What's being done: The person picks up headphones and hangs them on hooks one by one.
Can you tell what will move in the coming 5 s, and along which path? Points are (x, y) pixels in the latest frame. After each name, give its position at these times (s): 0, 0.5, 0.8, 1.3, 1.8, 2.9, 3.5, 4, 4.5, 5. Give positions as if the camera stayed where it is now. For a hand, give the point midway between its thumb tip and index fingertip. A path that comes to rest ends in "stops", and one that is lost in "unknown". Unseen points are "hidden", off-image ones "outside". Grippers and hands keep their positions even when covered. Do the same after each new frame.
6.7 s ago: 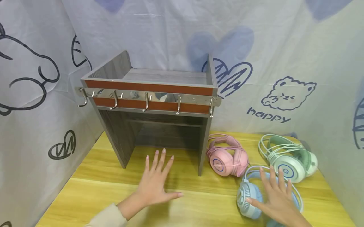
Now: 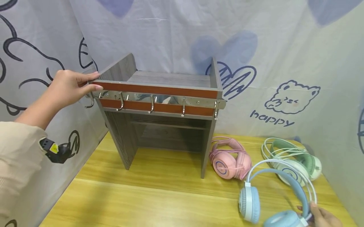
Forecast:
light blue headphones: hidden hidden hidden (264, 190) (252, 186) (229, 183) (210, 178) (194, 176) (178, 175) (164, 170)

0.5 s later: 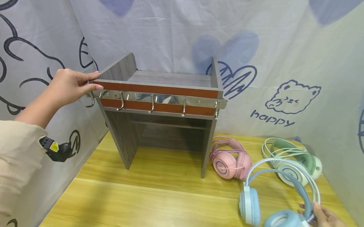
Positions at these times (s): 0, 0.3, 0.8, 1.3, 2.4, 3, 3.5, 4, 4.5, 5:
light blue headphones: hidden hidden (264, 190) (253, 186) (229, 183) (210, 178) (194, 176) (179, 175) (164, 170) (155, 165)

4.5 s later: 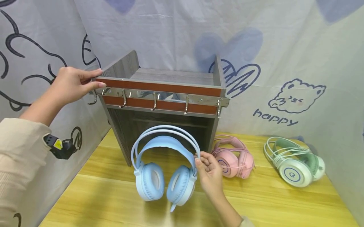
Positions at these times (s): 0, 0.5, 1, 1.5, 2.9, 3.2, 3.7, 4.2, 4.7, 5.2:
light blue headphones: (166, 168) (157, 163) (151, 161) (140, 159) (102, 151) (96, 148) (95, 144) (100, 143) (104, 138) (106, 134)
right hand: (195, 155) (187, 150) (181, 148) (170, 145) (132, 134) (127, 129) (124, 126) (127, 127) stops

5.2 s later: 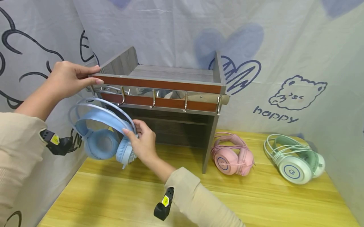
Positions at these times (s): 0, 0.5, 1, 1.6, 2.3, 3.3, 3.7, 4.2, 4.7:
right hand: (129, 124) (130, 123) (132, 123) (139, 127) (159, 135) (185, 145) (195, 146) (212, 149) (221, 149)

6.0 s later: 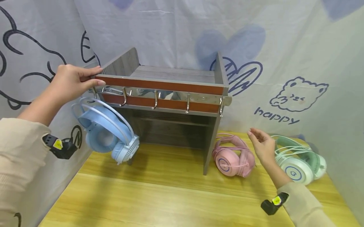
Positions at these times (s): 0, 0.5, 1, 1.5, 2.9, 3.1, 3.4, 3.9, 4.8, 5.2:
right hand: (245, 130) (248, 132) (248, 136) (248, 142) (246, 151) unknown

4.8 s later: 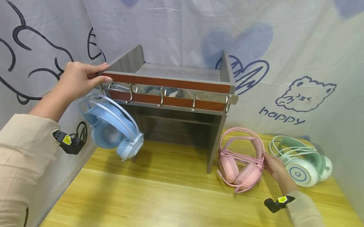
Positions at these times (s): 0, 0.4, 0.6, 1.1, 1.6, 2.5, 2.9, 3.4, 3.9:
pink headphones: (241, 160) (241, 161) (241, 161) (240, 163) (240, 165) (244, 167) (244, 169) (245, 169) (247, 170)
right hand: (255, 151) (254, 150) (257, 150) (256, 148) (258, 151) (264, 157) (265, 159) (267, 160) (271, 161)

